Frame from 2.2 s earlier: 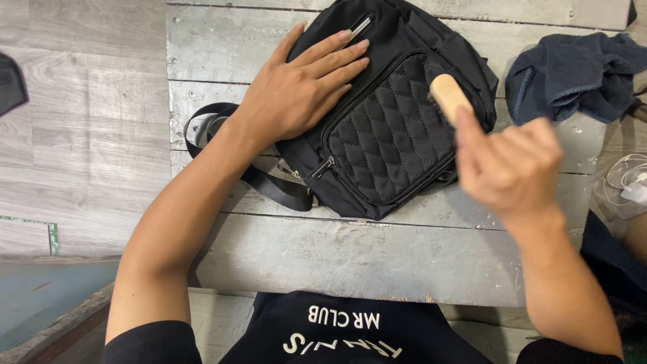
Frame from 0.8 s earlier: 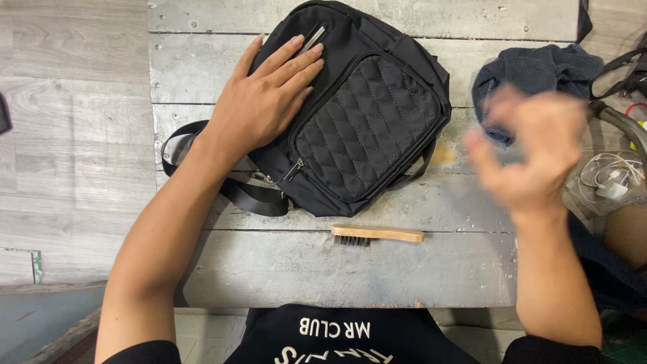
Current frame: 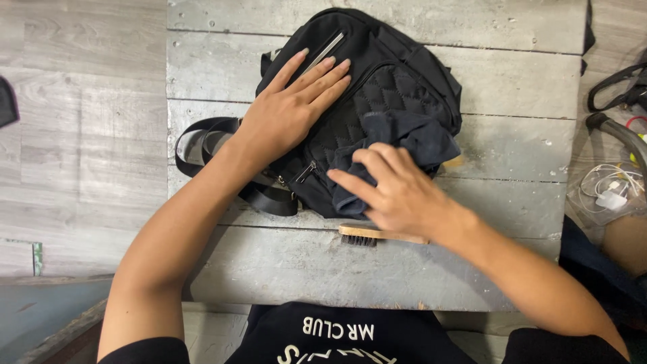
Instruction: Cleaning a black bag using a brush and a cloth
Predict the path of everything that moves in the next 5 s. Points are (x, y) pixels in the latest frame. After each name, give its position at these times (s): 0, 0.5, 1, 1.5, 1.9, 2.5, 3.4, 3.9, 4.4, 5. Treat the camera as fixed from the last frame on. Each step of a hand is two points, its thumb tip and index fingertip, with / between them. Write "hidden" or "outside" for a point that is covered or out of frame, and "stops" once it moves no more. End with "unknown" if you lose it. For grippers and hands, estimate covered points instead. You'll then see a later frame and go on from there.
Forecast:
black backpack: (356, 106) (356, 106) (356, 106) (356, 106) (356, 106) (359, 101) (310, 59) (335, 102) (337, 106) (330, 119)
wooden brush: (381, 236) (381, 236) (381, 236) (381, 236) (381, 236) (381, 236) (444, 154) (473, 138) (460, 156) (409, 207)
dark blue cloth: (399, 150) (391, 148) (414, 69) (420, 102) (547, 101) (521, 116) stops
left hand: (321, 104)/(349, 78) (325, 109)/(352, 77) (324, 103)/(351, 75) (325, 106)/(351, 75) (346, 128)/(366, 101) (385, 211)/(392, 164) (204, 37)/(199, 65) (214, 97)/(212, 106) (390, 25)/(365, 14) outside/(264, 21)
right hand: (371, 189)/(333, 171) (367, 155)/(336, 161) (419, 89)/(377, 77) (407, 136)/(363, 136) (553, 90)/(558, 76) (473, 156)/(465, 160) (421, 173)/(447, 157) (456, 136)/(477, 147) (445, 148)/(464, 149) (396, 204)/(425, 190)

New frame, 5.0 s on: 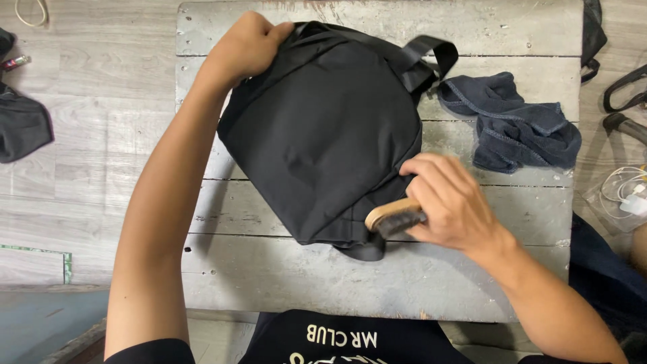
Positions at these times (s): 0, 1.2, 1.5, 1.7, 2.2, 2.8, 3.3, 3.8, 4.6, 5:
black backpack: (321, 131) (349, 133) (350, 140) (347, 147) (350, 147) (359, 152) (357, 162) (358, 166) (362, 166) (364, 166)
wooden brush: (400, 214) (436, 135) (381, 78) (367, 99) (378, 104) (324, 213) (357, 119) (351, 123) (318, 179) (297, 217)
left hand: (290, 23)/(260, 44) (303, 96)/(307, 71) (302, 79)/(291, 49) (310, 87)/(306, 60) (317, 82)/(316, 63) (319, 81)/(324, 67) (315, 82)/(330, 73) (313, 82)/(315, 83) (313, 84)/(313, 85) (318, 84)/(319, 83)
right hand: (386, 212)/(415, 198) (436, 150)/(442, 123) (392, 94)/(387, 49) (385, 105)/(372, 75) (391, 118)/(384, 91) (344, 224)/(318, 203) (369, 134)/(361, 114) (361, 140)/(353, 115) (333, 190)/(326, 180) (327, 212)/(286, 208)

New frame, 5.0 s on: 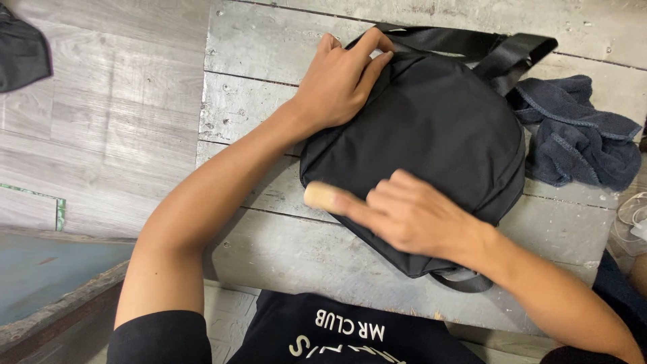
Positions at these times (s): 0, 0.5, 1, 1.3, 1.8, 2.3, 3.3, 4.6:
black backpack: (412, 157) (412, 161) (407, 156) (405, 149) (400, 142) (402, 138) (402, 136) (395, 137)
wooden brush: (342, 203) (402, 129) (470, 91) (427, 132) (479, 98) (426, 175) (457, 169) (439, 136)
left hand: (388, 55)/(387, 55) (390, 57)/(389, 58) (386, 55)/(387, 53) (380, 51)/(384, 47) (375, 43)/(379, 38) (372, 40)/(375, 35) (372, 37)/(374, 33) (368, 38)/(370, 31)
right hand: (373, 202)/(332, 192) (425, 140)/(400, 117) (474, 114)/(478, 77) (437, 145)/(434, 122) (490, 114)/(480, 87) (438, 189)/(469, 219) (484, 174)/(461, 153) (454, 151)/(437, 138)

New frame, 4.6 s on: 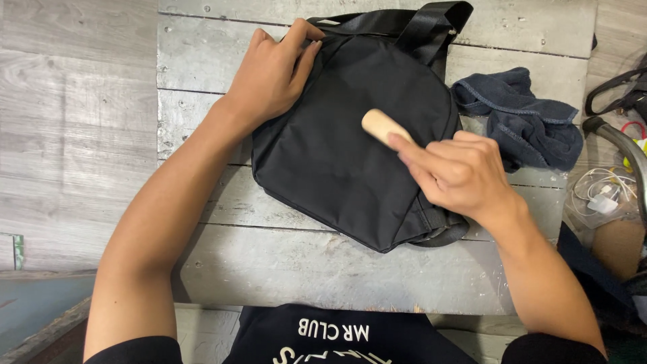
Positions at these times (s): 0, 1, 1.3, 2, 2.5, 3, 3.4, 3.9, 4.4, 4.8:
wooden brush: (394, 135) (366, 222) (363, 221) (357, 208) (347, 223) (347, 213) (366, 175) (370, 173) (392, 152) (364, 197)
right hand: (410, 148)/(392, 137) (393, 231)/(364, 219) (403, 224)/(359, 218) (398, 202)/(352, 199) (367, 233)/(340, 220) (369, 223)/(339, 211) (385, 186)/(361, 169) (393, 183)/(366, 168) (419, 165)/(387, 148) (390, 208)/(360, 194)

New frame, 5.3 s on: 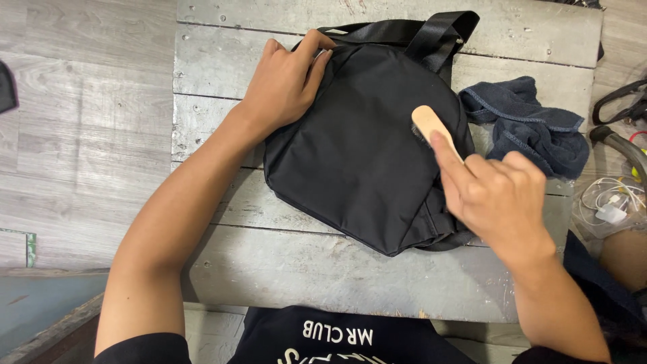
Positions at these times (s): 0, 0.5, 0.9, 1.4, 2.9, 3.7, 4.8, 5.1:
wooden brush: (438, 136) (390, 190) (442, 137) (388, 186) (384, 208) (396, 221) (424, 137) (411, 160)
right hand: (453, 153)/(433, 135) (411, 203)/(389, 185) (456, 153)/(439, 131) (405, 199)/(384, 183) (403, 220)/(378, 205) (417, 231)/(389, 216) (438, 155)/(421, 134) (432, 175)/(411, 153)

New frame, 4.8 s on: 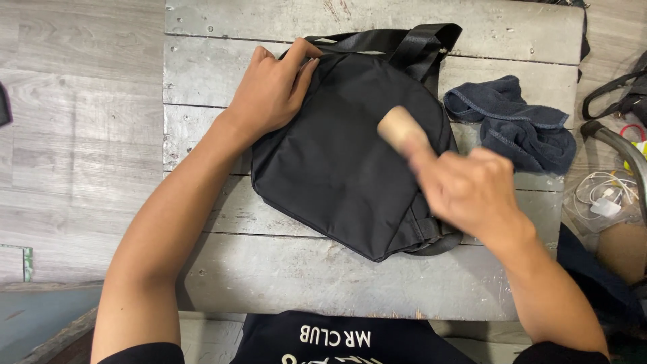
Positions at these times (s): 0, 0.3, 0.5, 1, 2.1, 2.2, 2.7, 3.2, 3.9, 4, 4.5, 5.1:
black backpack: (351, 152) (352, 152) (352, 151) (353, 150) (353, 149) (353, 149) (358, 146) stops
wooden brush: (411, 140) (400, 163) (428, 138) (429, 167) (394, 175) (366, 225) (359, 213) (349, 225) (342, 232) (336, 228) (355, 182) (335, 233)
right hand: (426, 157)/(409, 136) (420, 176)/(399, 155) (452, 155)/(425, 136) (453, 177)/(423, 156) (413, 191)/(389, 174) (401, 226)/(359, 221) (391, 218)/(355, 208) (373, 232)/(342, 223) (360, 241)/(333, 227) (362, 227)/(331, 218) (370, 191)/(353, 175) (362, 244)/(331, 227)

